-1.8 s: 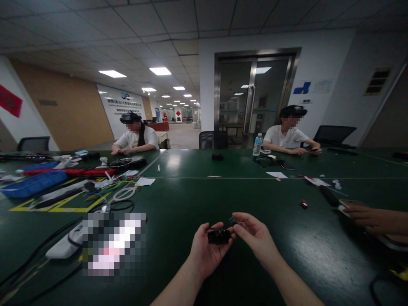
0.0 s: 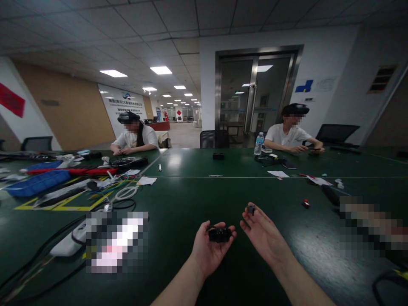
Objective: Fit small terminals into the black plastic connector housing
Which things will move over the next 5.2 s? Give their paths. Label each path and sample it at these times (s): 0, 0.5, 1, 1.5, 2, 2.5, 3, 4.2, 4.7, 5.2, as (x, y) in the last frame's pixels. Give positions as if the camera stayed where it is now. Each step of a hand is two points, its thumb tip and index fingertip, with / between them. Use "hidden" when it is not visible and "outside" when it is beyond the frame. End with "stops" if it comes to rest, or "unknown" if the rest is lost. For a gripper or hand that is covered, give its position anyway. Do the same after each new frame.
small dark terminal piece: (251, 209) (248, 210) (230, 222) hidden hidden hidden hidden hidden hidden (230, 227)
left hand: (211, 220)/(222, 224) (212, 219)/(223, 225) (212, 219)/(222, 225) (212, 220)/(223, 224) (212, 220)/(221, 225) (212, 221)/(223, 227) (210, 222)/(221, 227) (208, 222)/(219, 227) (208, 222)/(220, 228) (214, 216)/(217, 217)
right hand: (256, 212)/(252, 204) (252, 213)/(249, 205) (232, 229)/(231, 217) (224, 246)/(218, 236) (225, 247)/(217, 239) (226, 248)/(219, 241) (223, 242)/(220, 239) (226, 245)/(219, 239) (226, 247)/(218, 240) (229, 237)/(228, 217)

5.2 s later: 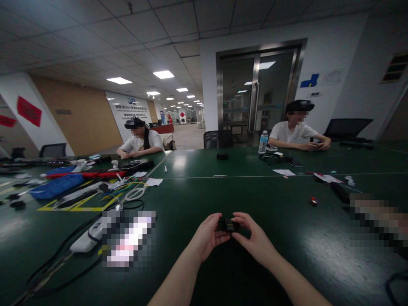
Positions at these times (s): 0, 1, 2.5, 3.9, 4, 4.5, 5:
black plastic connector housing: (228, 225) (224, 235) stops
small dark terminal piece: (235, 224) (226, 235) (225, 237) stops
left hand: (219, 214)/(222, 215) (222, 245)/(222, 227) (217, 245)/(220, 228) stops
right hand: (235, 234)/(232, 215) (231, 243)/(226, 226) (230, 246)/(225, 231) (229, 245)/(224, 237) stops

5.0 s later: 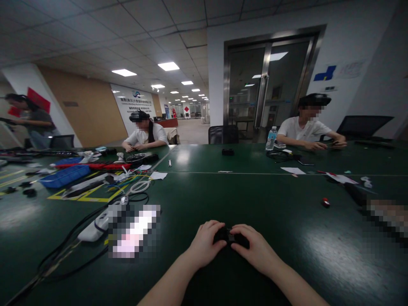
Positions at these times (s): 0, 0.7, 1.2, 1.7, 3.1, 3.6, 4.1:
small dark terminal piece: (231, 237) (231, 238) (231, 238) (231, 238) (237, 227) (247, 216) (256, 210)
right hand: (234, 246)/(230, 235) (235, 246)/(230, 237) (235, 245)/(230, 237) (235, 246)/(230, 237) (239, 231)/(236, 225) (248, 219)/(245, 210) (260, 210)/(255, 203)

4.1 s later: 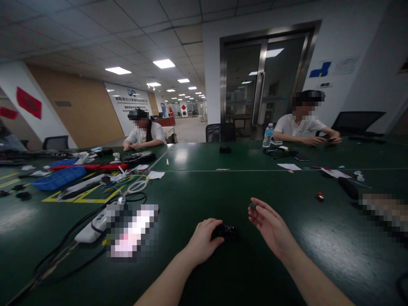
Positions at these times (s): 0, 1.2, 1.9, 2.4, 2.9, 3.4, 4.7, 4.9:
small dark terminal piece: (252, 206) (249, 206) (229, 226) (229, 228) (229, 231) stops
right hand: (256, 205)/(252, 199) (253, 209)/(250, 202) (234, 232)/(230, 221) (231, 241)/(225, 233) (233, 241)/(224, 236) (235, 241)/(227, 228) stops

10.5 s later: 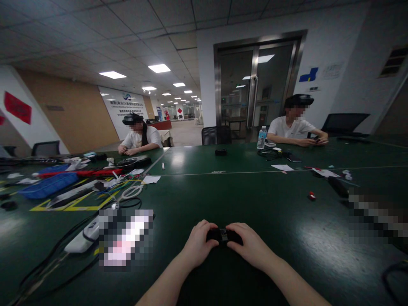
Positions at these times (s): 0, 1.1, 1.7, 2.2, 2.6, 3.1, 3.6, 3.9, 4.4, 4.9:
small dark terminal piece: (224, 235) (225, 237) (225, 237) (225, 235) (227, 229) (239, 214) (248, 207) stops
right hand: (230, 244)/(225, 229) (229, 244)/(222, 235) (228, 244)/(223, 235) (228, 243)/(223, 235) (230, 234)/(227, 226) (239, 217)/(236, 209) (250, 208)/(247, 203) (251, 208)/(249, 201) stops

